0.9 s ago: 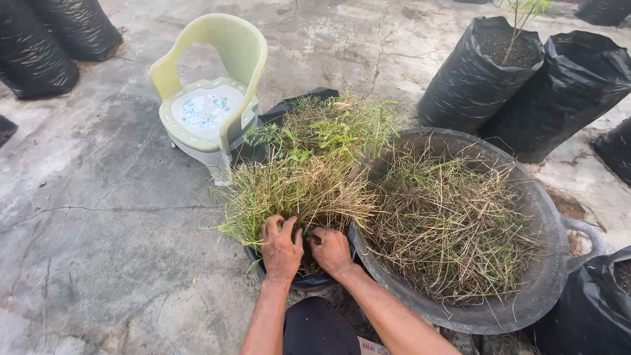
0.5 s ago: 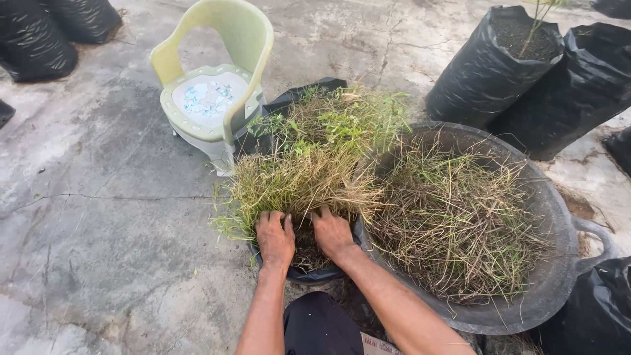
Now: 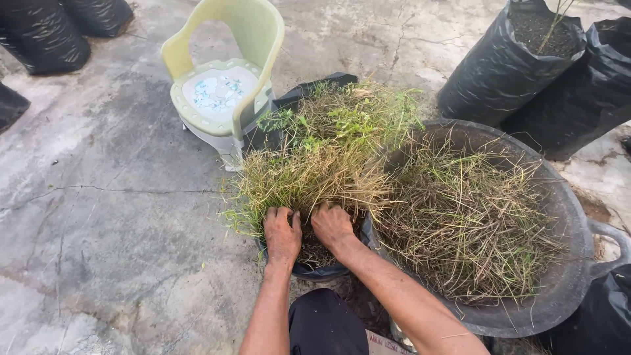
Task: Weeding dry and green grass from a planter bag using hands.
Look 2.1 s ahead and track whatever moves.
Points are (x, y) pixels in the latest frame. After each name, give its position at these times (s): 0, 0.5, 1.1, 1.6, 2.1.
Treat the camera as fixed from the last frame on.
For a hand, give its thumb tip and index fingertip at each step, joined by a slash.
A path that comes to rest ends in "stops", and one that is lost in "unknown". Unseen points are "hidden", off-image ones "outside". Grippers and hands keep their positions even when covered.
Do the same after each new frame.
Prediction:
tuft of dry and green grass: (331, 191) (335, 200) (337, 203) (341, 205) (345, 204)
left hand: (297, 214)/(290, 212) (298, 216)/(290, 214) (318, 235)/(319, 213) (318, 235)/(318, 228) (322, 231)/(319, 227)
right hand: (323, 222)/(325, 216) (328, 230)/(331, 236) (323, 227)/(324, 226) (334, 225)/(330, 224) (329, 230)/(331, 228)

